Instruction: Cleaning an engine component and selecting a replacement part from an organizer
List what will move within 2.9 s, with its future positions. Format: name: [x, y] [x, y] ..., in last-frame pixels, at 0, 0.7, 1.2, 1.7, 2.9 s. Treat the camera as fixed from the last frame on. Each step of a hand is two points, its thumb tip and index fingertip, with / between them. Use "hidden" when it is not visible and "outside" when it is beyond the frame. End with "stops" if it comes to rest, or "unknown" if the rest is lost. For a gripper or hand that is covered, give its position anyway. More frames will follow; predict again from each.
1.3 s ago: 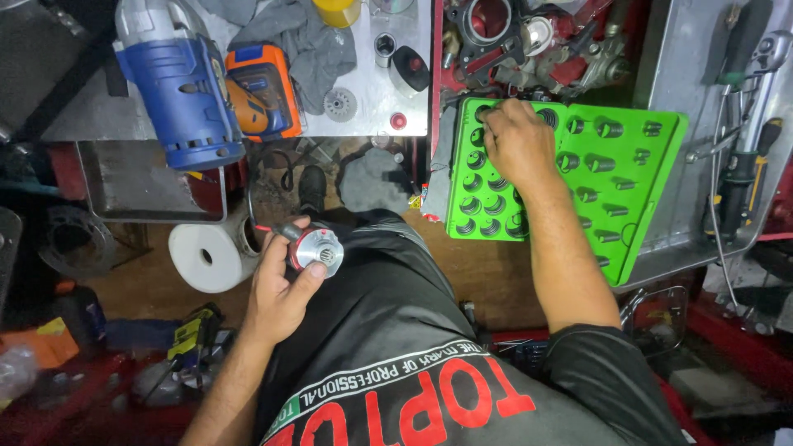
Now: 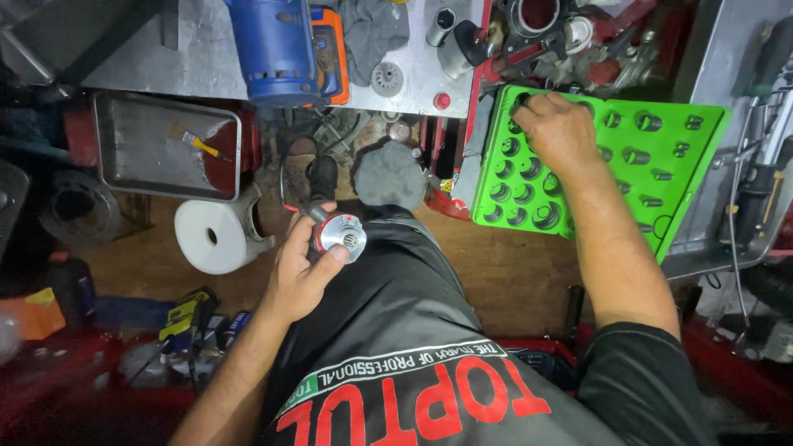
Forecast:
red and silver starter motor: [339, 237] [312, 237] [287, 228] [286, 227] [324, 255]
small black rubber O-ring: hidden hidden [304, 235] [317, 233] [340, 261]
left hand: [344, 250]/[333, 205] [314, 254]/[310, 206] [288, 242]/[297, 192] [284, 240]/[293, 189] [316, 281]/[322, 220]
right hand: [519, 110]/[529, 125] [421, 216]/[422, 204] [310, 235]/[312, 224] [326, 232]/[326, 221] [352, 266]/[342, 233]

